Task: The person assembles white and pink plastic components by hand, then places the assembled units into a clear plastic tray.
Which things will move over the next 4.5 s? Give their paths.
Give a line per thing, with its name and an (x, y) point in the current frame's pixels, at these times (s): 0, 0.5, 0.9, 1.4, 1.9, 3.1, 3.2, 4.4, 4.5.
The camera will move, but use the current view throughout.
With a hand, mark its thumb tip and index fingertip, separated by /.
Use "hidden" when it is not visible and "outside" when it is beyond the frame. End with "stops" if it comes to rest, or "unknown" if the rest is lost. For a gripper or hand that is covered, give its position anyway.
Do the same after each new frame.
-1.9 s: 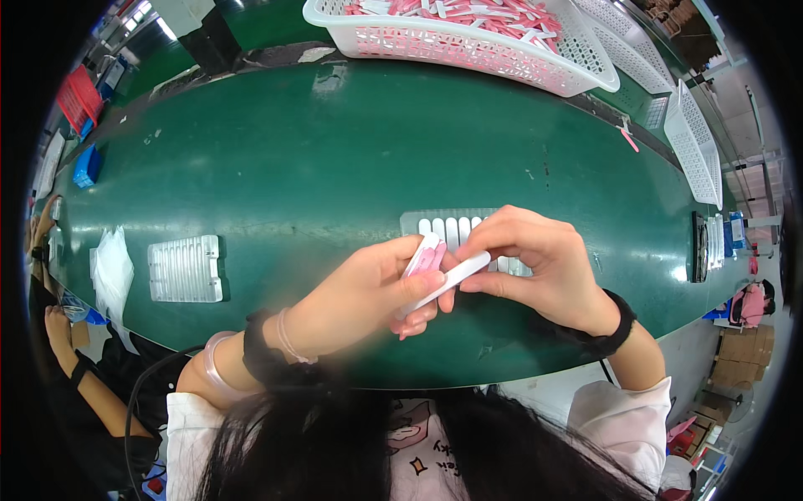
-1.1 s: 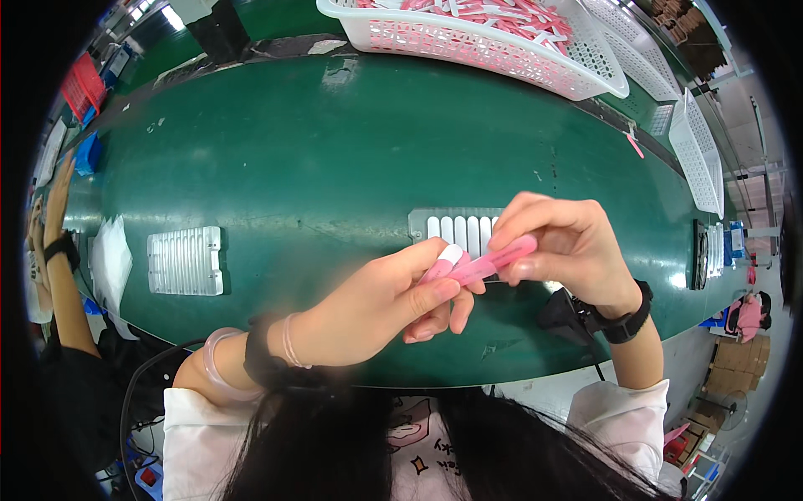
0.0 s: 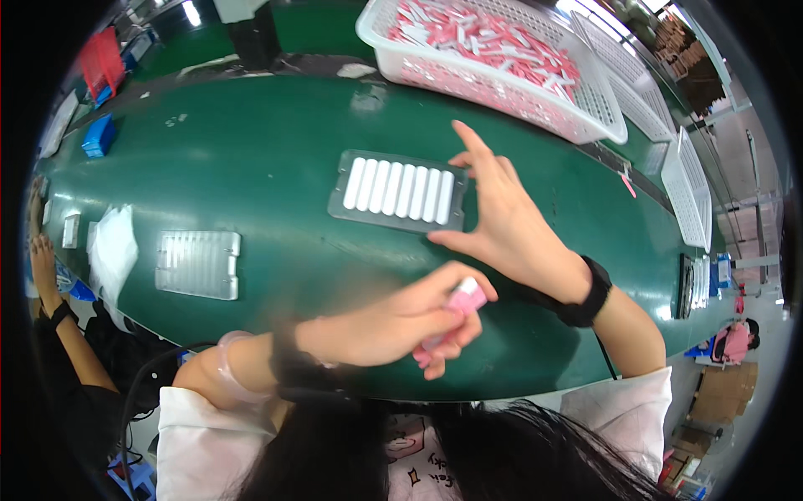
clear plastic tray: (398, 190) (183, 132) (189, 129) stops
clear plastic tray: (198, 263) (198, 263) (243, 222) (507, 261) stops
bunch of pink and white plastic pieces: (454, 313) (454, 348) (450, 341) (446, 253) (439, 265) (446, 273) stops
left hand: (471, 310)/(492, 297) (469, 343)/(488, 330) (465, 356)/(480, 350) (457, 268)/(468, 256) (454, 264)/(467, 250) (459, 279)/(473, 264) (458, 277)/(471, 263) (460, 278)/(466, 269) (461, 276)/(467, 269)
right hand: (441, 235)/(462, 128) (190, 186)/(183, 114) (280, 246)/(235, 165) (520, 292)/(508, 221) (528, 234)/(531, 220) (512, 266)/(511, 254) (516, 255)/(515, 247) (484, 275)/(485, 259) (488, 275)/(490, 259)

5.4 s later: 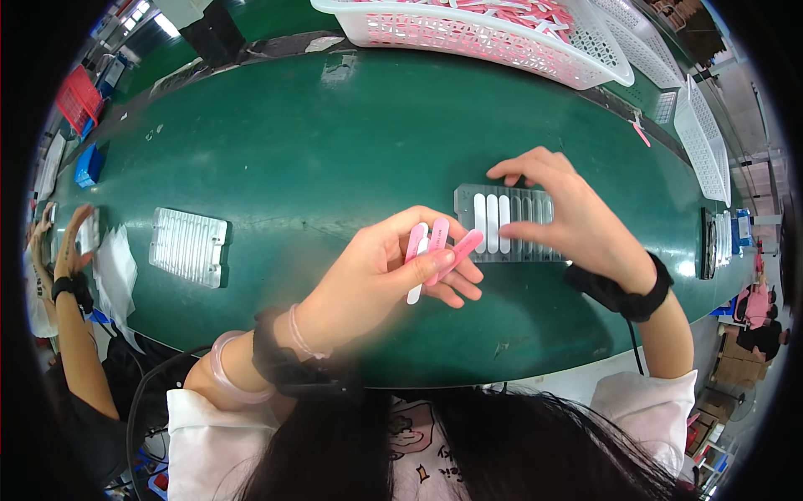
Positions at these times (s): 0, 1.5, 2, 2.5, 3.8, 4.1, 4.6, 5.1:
bunch of pink and white plastic pieces: (437, 250) (443, 261) (445, 265) (440, 250) (433, 268) (444, 241) (477, 267) (426, 285)
left hand: (454, 250)/(468, 239) (456, 250)/(469, 249) (464, 272)/(472, 261) (448, 259)/(473, 245) (463, 268)/(474, 256) (444, 239)/(465, 235) (462, 274)/(483, 279) (457, 269)/(480, 246)
right hand: (510, 228)/(503, 179) (548, 278)/(535, 249) (521, 243)/(517, 234) (552, 287)/(543, 259) (507, 268)/(502, 254) (574, 230)/(571, 214) (519, 276)/(516, 253) (568, 267)/(564, 247)

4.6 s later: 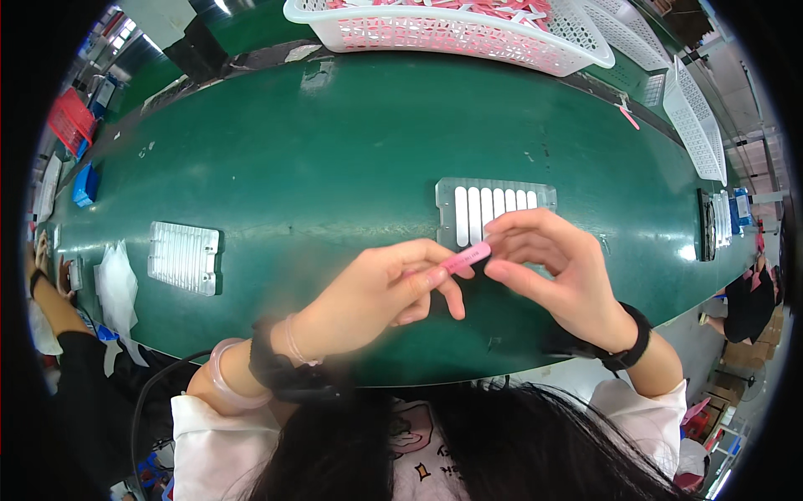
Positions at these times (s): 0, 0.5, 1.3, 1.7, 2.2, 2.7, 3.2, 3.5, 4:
clear plastic tray: (496, 213) (496, 213) (281, 159) (141, 176) (133, 177) stops
clear plastic tray: (183, 258) (183, 258) (183, 258) (183, 258) (243, 195) (481, 201) (475, 206) stops
bunch of pink and white plastic pieces: (458, 261) (409, 282) (459, 305) (465, 288) (459, 279) (424, 211) (364, 185) (385, 186) hidden
left hand: (443, 268)/(466, 272) (437, 263)/(463, 240) (468, 301)/(478, 321) (468, 304)/(485, 312) (456, 283)/(461, 296) (421, 227)/(443, 208) (374, 180)/(399, 172) (376, 178)/(410, 178) (395, 194)/(433, 229)
right hand: (502, 267)/(498, 244) (556, 256)/(550, 235) (350, 185)/(326, 79) (163, 192)/(143, 127) (287, 216)/(232, 142) (505, 234)/(476, 162) (480, 221)/(461, 193) (477, 258)/(455, 220) (466, 164)/(473, 164)

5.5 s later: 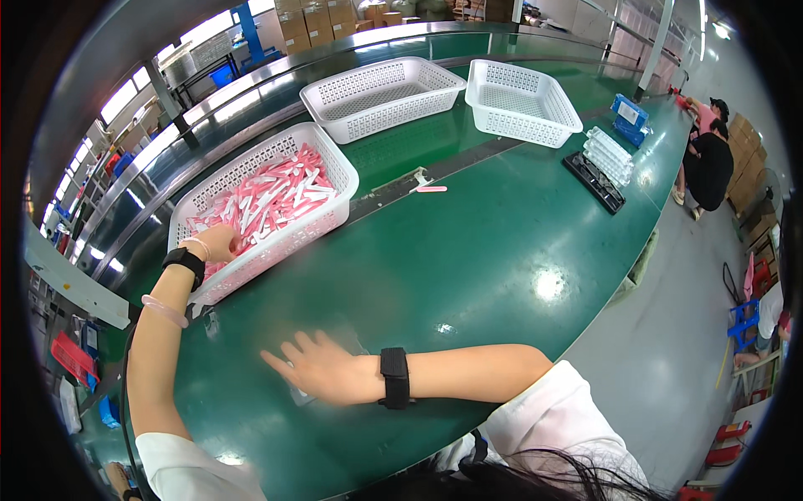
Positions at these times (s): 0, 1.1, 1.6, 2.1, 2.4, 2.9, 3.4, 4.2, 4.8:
bunch of pink and white plastic pieces: hidden (185, 203) (246, 392) (276, 405) (259, 401) (251, 394) (266, 403) (274, 409) (267, 409)
left hand: (231, 262)/(231, 250) (198, 204)/(201, 214) (247, 404)/(261, 402) (281, 414)/(297, 409) (260, 404)/(278, 401) (251, 398)/(266, 386) (265, 407)/(282, 398) (276, 416)/(294, 398) (272, 414)/(279, 401)
right hand: (318, 378)/(268, 348) (328, 386)/(272, 355) (257, 375)/(246, 351) (286, 391)/(271, 380) (278, 387)/(259, 370) (292, 357)/(294, 346) (300, 387)/(280, 358) (321, 363)/(308, 340) (286, 404)/(282, 392)

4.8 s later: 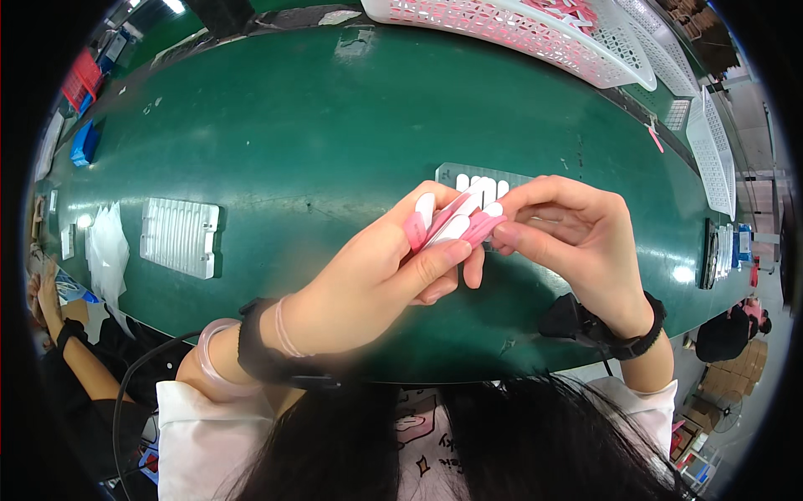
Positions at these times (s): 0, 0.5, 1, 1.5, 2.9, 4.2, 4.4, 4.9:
clear plastic tray: (493, 200) (493, 200) (493, 200) (493, 200) (493, 200) (493, 200) (493, 200) (416, 177)
bunch of pink and white plastic pieces: (449, 220) (450, 218) (453, 217) (453, 232) (451, 226) (471, 282) (470, 277) (481, 302)
left hand: (471, 238)/(479, 220) (471, 241)/(485, 224) (466, 236)/(481, 220) (469, 250)/(482, 239) (467, 250)/(479, 231) (491, 277)/(493, 295) (487, 270)/(487, 296) (485, 330)/(487, 335)
right hand: (505, 236)/(497, 209) (553, 204)/(539, 195) (537, 256)/(531, 228) (536, 235)/(526, 206) (577, 201)/(576, 184) (575, 243)/(568, 223) (563, 281)/(555, 247) (487, 215)/(477, 91)

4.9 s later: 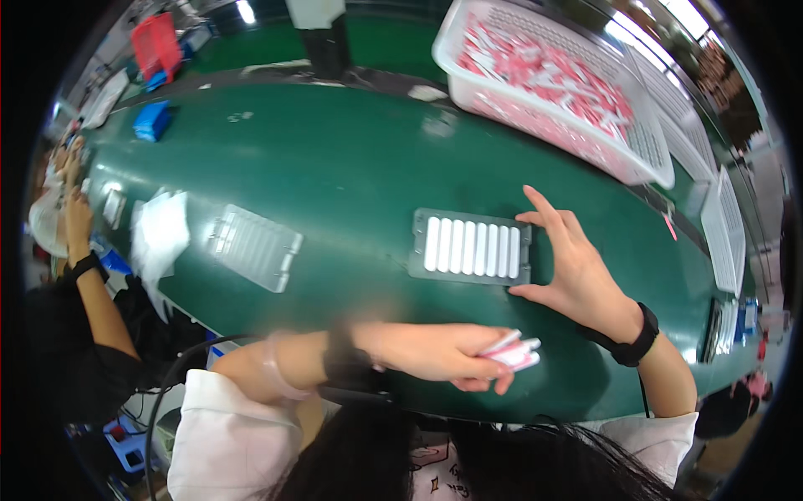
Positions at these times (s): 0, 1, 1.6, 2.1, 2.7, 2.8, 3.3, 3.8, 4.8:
clear plastic tray: (470, 247) (231, 121) stops
clear plastic tray: (255, 248) (242, 240) (426, 207) (534, 263) stops
bunch of pink and white plastic pieces: (511, 352) (502, 346) (508, 312) (501, 289) (496, 268) (490, 261) (442, 217) (486, 253) (476, 260)
left hand: (512, 373)/(510, 379) (500, 360)/(510, 360) (507, 341)/(518, 327) (511, 313)/(516, 295) (507, 283)/(512, 273) (503, 277)/(509, 265) (456, 216)/(467, 204) (496, 268)/(508, 240) (490, 253)/(506, 253)
right hand: (522, 285)/(532, 187) (270, 280)/(248, 189) (464, 239)/(445, 153) (537, 304)/(540, 264) (540, 291)/(533, 261) (546, 280)/(540, 250) (522, 318)/(506, 288) (543, 295)/(553, 231) (513, 317)/(517, 290)

